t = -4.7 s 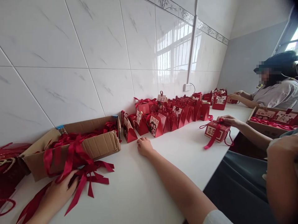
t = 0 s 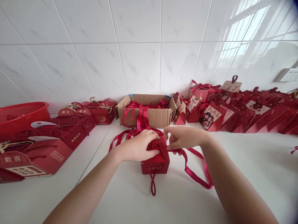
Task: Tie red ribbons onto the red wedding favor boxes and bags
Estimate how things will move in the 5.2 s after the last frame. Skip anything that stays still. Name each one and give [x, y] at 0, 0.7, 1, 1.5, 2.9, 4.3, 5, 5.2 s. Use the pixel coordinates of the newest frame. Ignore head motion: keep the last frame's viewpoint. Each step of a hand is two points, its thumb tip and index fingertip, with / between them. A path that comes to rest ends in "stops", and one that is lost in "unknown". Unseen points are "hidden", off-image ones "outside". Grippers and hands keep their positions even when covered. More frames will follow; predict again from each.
red favor box with cord loop: [156, 159] [155, 158] [155, 158] [155, 157] [164, 160] [165, 159] [164, 157] [161, 159]
red satin ribbon: [191, 171] [190, 170] [183, 169] [187, 154] [171, 145] [152, 141] [154, 141] [158, 146]
left hand: [159, 151]/[162, 141] [160, 141]/[162, 144] [159, 134]/[160, 138] [151, 149]/[144, 147] [154, 146]/[156, 138] [152, 139]/[153, 147] [131, 129]/[131, 129] [152, 152]/[146, 154]
right hand: [169, 149]/[168, 142] [163, 143]/[165, 139] [157, 146]/[152, 131] [165, 125]/[163, 123] [157, 142]/[156, 140] [159, 143]/[156, 141] [173, 150]/[174, 144] [170, 152]/[174, 148]

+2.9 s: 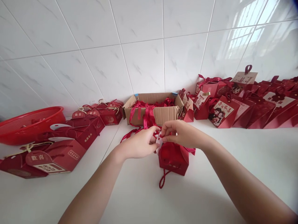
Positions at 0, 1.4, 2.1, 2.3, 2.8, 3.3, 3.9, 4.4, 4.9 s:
red favor box with cord loop: [173, 157] [173, 157] [173, 155] [170, 157] [169, 157] [170, 158] [172, 160] [169, 164] [168, 164]
red satin ribbon: [179, 143] [160, 138] [162, 139] [166, 144] [173, 141] [180, 136] [182, 132] [184, 106] [185, 108]
left hand: [162, 144]/[163, 136] [160, 137]/[161, 145] [138, 127]/[138, 127] [160, 150]/[154, 152] [136, 144]/[138, 144] [148, 123]/[148, 128] [128, 100]/[138, 114] [149, 100]/[151, 91] [146, 93]/[143, 89]
right hand: [165, 140]/[164, 138] [166, 140]/[163, 139] [182, 148]/[182, 142] [178, 150]/[182, 146] [185, 142]/[201, 143] [193, 119]/[201, 132] [220, 81]/[186, 108] [191, 102]/[183, 97] [193, 100]/[187, 95]

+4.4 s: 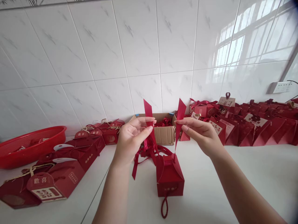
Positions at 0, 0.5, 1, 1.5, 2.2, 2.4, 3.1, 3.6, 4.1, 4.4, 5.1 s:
red favor box with cord loop: [169, 177] [169, 177] [168, 176] [166, 179] [168, 181] [168, 181] [168, 181] [170, 182] [172, 182] [172, 183] [173, 188]
red satin ribbon: [177, 131] [179, 133] [179, 132] [179, 134] [182, 133] [181, 134] [181, 135] [172, 143] [171, 143] [169, 142] [168, 150]
left hand: [153, 126]/[154, 120] [151, 122]/[149, 119] [146, 117]/[145, 124] [147, 118]/[145, 127] [146, 119]/[143, 125] [148, 119]/[145, 125] [149, 119]/[146, 125] [173, 137]/[164, 133] [176, 139]/[165, 137] [174, 139]/[168, 132] [166, 133]/[167, 137]
right hand: [183, 128]/[177, 124] [184, 126]/[179, 123] [186, 126]/[183, 120] [187, 128]/[183, 120] [190, 125]/[187, 119] [189, 126]/[186, 120] [187, 125]/[186, 119] [175, 136]/[175, 132] [173, 138]/[171, 146] [172, 133]/[169, 141] [176, 145]/[167, 146]

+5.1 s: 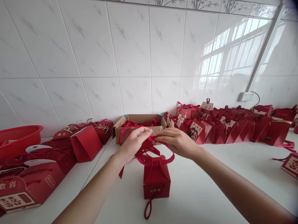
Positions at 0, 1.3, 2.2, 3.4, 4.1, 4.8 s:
red favor box with cord loop: [156, 179] [158, 179] [158, 177] [160, 178] [163, 180] [161, 177]
red satin ribbon: [154, 146] [155, 165] [157, 166] [163, 162] [165, 161] [158, 159]
left hand: [153, 131]/[154, 135] [153, 170]/[150, 161] [154, 166]/[148, 170] [152, 166]/[144, 159] [165, 155]/[162, 156] [152, 159]/[146, 162]
right hand: [161, 142]/[154, 143] [162, 178]/[156, 167] [164, 163]/[175, 169] [178, 162]/[172, 162] [167, 159]/[165, 154] [164, 160]/[160, 161]

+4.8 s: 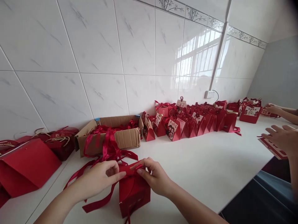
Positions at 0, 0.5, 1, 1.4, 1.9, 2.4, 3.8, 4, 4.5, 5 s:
red favor box with cord loop: [134, 192] [136, 189] [136, 188] [136, 188] [137, 189] [141, 192] [135, 201] [134, 201] [135, 204] [131, 209]
red satin ribbon: [130, 170] [135, 167] [135, 166] [136, 167] [135, 168] [136, 168] [131, 177] [132, 177] [132, 178] [133, 181]
left hand: [123, 172]/[116, 177] [130, 175]/[119, 178] [130, 170]/[121, 175] [130, 172]/[119, 175] [129, 172]/[118, 176] [131, 176]/[126, 179] [132, 178]/[128, 182] [131, 178]/[129, 181] [130, 179]/[127, 186] [132, 186]/[133, 185]
right hand: [138, 170]/[132, 172] [140, 168]/[140, 173] [142, 165]/[141, 171] [142, 166]/[143, 172] [143, 168]/[144, 173] [142, 167]/[140, 171] [133, 171]/[135, 174] [133, 182]/[129, 178] [132, 178]/[134, 188] [131, 182]/[130, 192]

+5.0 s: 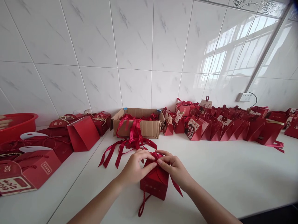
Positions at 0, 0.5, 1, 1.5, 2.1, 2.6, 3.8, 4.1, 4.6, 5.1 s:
red favor box with cord loop: [155, 179] [158, 183] [160, 184] [158, 184] [157, 184] [157, 184] [161, 185] [161, 185] [163, 184] [162, 186]
red satin ribbon: [157, 159] [161, 167] [161, 169] [162, 180] [160, 176] [160, 176] [165, 171] [165, 170] [168, 171] [166, 173]
left hand: [156, 163]/[156, 163] [155, 162]/[157, 164] [157, 162]/[159, 165] [155, 158]/[155, 162] [154, 168]/[152, 168] [158, 166]/[151, 169] [165, 164]/[150, 168] [164, 166]/[150, 168] [164, 168]/[152, 168] [164, 168]/[156, 170]
right hand: [157, 159]/[154, 167] [170, 166]/[167, 168] [164, 161]/[158, 158] [166, 170]/[153, 175] [166, 169]/[155, 177] [166, 169]/[154, 177] [164, 159]/[168, 157] [168, 155]/[171, 153] [169, 163]/[170, 160] [171, 170]/[169, 166]

